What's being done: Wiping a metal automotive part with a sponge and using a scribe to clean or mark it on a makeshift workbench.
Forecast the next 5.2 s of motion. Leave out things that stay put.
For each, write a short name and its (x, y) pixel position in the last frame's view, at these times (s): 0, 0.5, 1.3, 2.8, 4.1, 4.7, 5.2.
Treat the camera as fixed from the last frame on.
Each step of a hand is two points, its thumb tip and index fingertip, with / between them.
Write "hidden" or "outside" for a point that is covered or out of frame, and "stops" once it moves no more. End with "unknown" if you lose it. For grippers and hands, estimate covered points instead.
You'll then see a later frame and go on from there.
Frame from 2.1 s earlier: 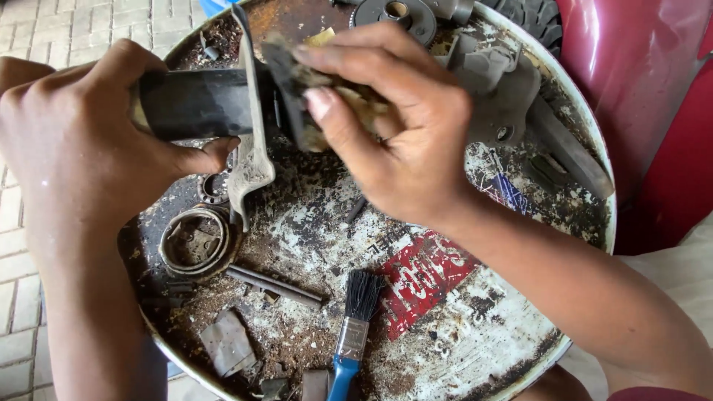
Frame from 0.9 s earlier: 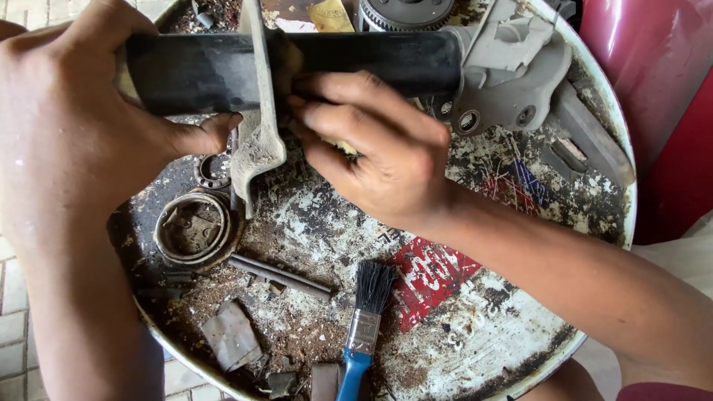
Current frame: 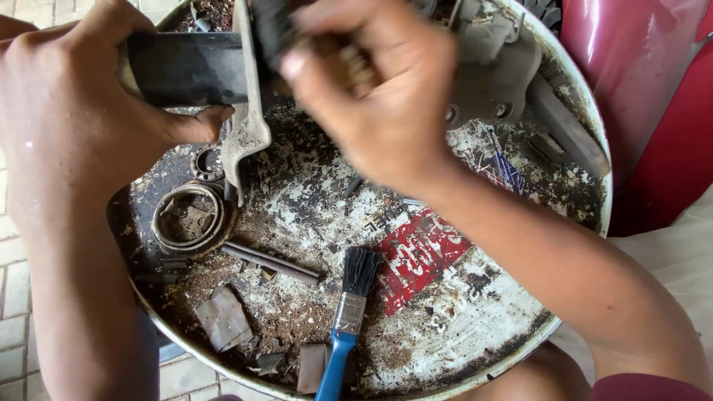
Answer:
black shock absorber strut: (252, 69) (272, 62) (271, 87) (310, 122) (307, 86) (295, 77) (293, 92)
dirty yellow sponge: (312, 50) (298, 118) (362, 55) (660, 17) (380, 277) (386, 278) (386, 278)
thin silver metal scribe: (414, 204) (414, 204) (414, 204) (414, 204) (414, 204) (453, 204) (560, 145)
left hand: (235, 103)/(147, 51) (241, 117)/(141, 58) (251, 134)/(139, 71) (278, 166)/(142, 118) (216, 130)/(140, 69) (212, 119)/(135, 57) (222, 139)/(133, 75)
right hand: (294, 45)/(299, 34) (282, 134)/(295, 128) (375, 66)/(371, 46) (643, 31)/outside (401, 314)/(382, 285) (470, 217)/(443, 192) (523, 143)/(552, 134)

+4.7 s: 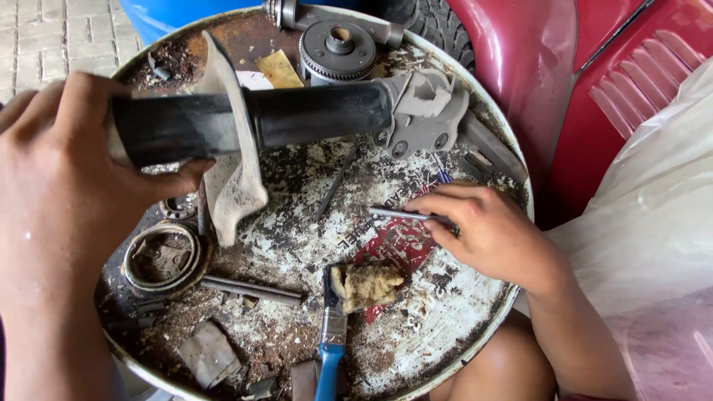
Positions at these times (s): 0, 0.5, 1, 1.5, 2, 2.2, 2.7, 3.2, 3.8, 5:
black shock absorber strut: (265, 118) (264, 132) (266, 129) (263, 121) (258, 112) (256, 108) (249, 104) (251, 101) stops
thin silver metal scribe: (414, 215) (486, 159) (469, 181) (491, 169) (483, 161) (495, 156) (504, 153) (499, 153) (467, 176) (451, 151)
left hand: (187, 161)/(113, 108) (198, 177)/(111, 124) (202, 175)/(113, 124) (204, 164)/(114, 109) (199, 157)/(109, 105) (196, 149)/(114, 92) (198, 141)/(120, 89) (194, 134)/(134, 60) (239, 196)/(252, 121) (214, 205)/(249, 126)
right hand: (429, 225)/(404, 206) (461, 160)/(481, 151) (438, 175)/(462, 177) (466, 152)/(480, 163) (464, 142)/(476, 158) (475, 138)/(487, 151) (483, 134)/(498, 145) (475, 139)/(473, 129) (438, 156)/(436, 143) (425, 122)/(421, 105)

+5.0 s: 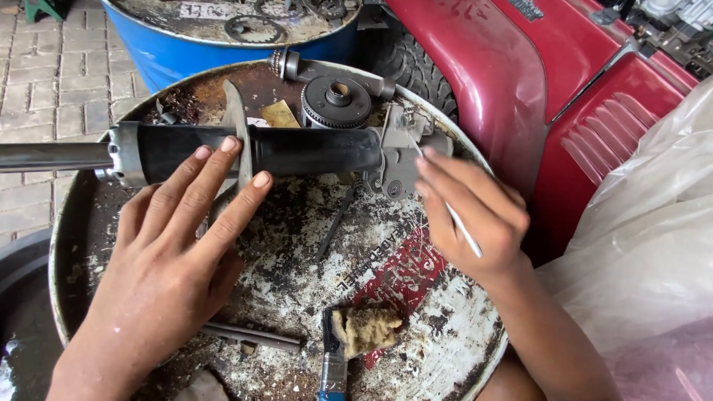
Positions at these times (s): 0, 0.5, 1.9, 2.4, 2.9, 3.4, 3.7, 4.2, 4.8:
thin silver metal scribe: (449, 205) (439, 221) (440, 204) (434, 212) (429, 223) (443, 197) (444, 211) (461, 207) (458, 211)
right hand: (424, 177)/(421, 163) (412, 202)/(408, 192) (423, 184)/(417, 171) (417, 192)/(410, 184) (415, 201)/(402, 193) (429, 185)/(416, 178) (425, 193)/(417, 183) (449, 180)/(437, 175) (441, 189)/(432, 181)

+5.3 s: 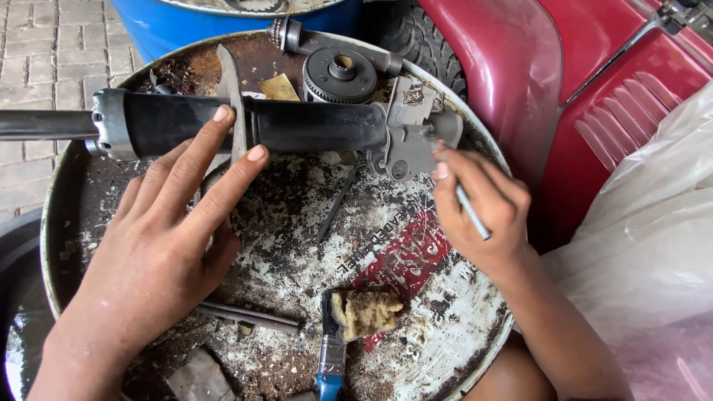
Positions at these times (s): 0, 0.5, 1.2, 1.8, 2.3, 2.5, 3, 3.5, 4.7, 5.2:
thin silver metal scribe: (459, 192) (480, 183) (460, 197) (467, 194) (473, 203) (467, 206) (458, 199) (465, 202) (469, 195) (483, 191)
left hand: (210, 227)/(256, 151) (211, 235)/(256, 149) (209, 237)/(258, 151) (213, 237)/(258, 152) (216, 235)/(259, 150) (217, 235)/(259, 150) (214, 233)/(257, 151) (218, 236)/(257, 150) (228, 246)/(252, 148) (230, 245)/(255, 153)
right hand: (445, 167)/(439, 150) (467, 155)/(453, 146) (435, 173)/(420, 165) (456, 167)/(439, 160) (456, 174)/(443, 162) (438, 181)/(429, 180) (437, 174)/(417, 170) (438, 179)/(431, 172) (420, 167)/(424, 197) (437, 158)/(451, 201)

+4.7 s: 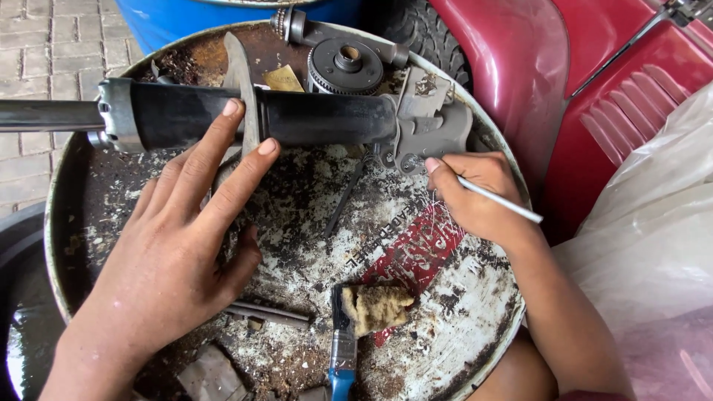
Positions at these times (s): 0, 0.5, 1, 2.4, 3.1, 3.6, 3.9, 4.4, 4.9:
thin silver metal scribe: (479, 190) (492, 187) (493, 179) (463, 189) (470, 195) (455, 202) (477, 193) (482, 209) (478, 213)
left hand: (239, 241)/(268, 141) (241, 240)/(270, 146) (248, 244)/(271, 142) (220, 225)/(269, 144) (216, 227)/(269, 146) (215, 228)/(269, 147) (217, 227)/(267, 147) stops
right hand: (430, 162)/(433, 193) (446, 154)/(460, 197) (450, 149)/(448, 181) (444, 156)/(456, 189) (446, 159)/(442, 183) (418, 188)/(427, 216) (443, 160)/(464, 192) (439, 173)/(447, 202) (433, 179)/(449, 214)

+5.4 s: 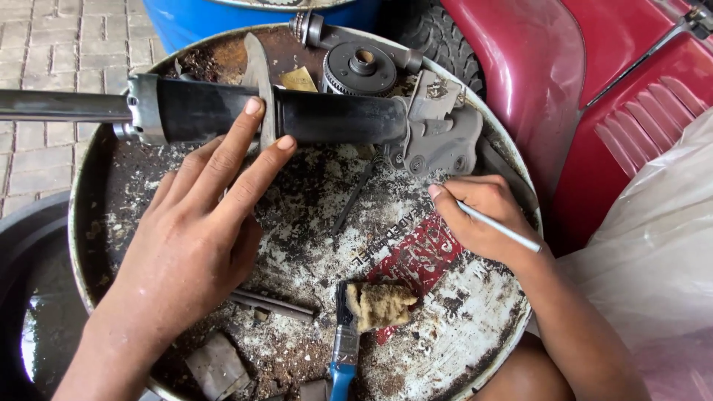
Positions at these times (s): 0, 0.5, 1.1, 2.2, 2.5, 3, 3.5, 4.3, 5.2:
thin silver metal scribe: (481, 217) (485, 214) (492, 203) (495, 190) (501, 204) (494, 205) (489, 202) (509, 189) (517, 191)
right hand: (434, 189)/(467, 214) (439, 182)/(463, 214) (456, 167)/(485, 202) (464, 156)/(490, 193) (453, 175)/(470, 210) (446, 182)/(474, 215) (442, 176)/(454, 214) (484, 145)/(497, 186) (477, 151)/(469, 187)

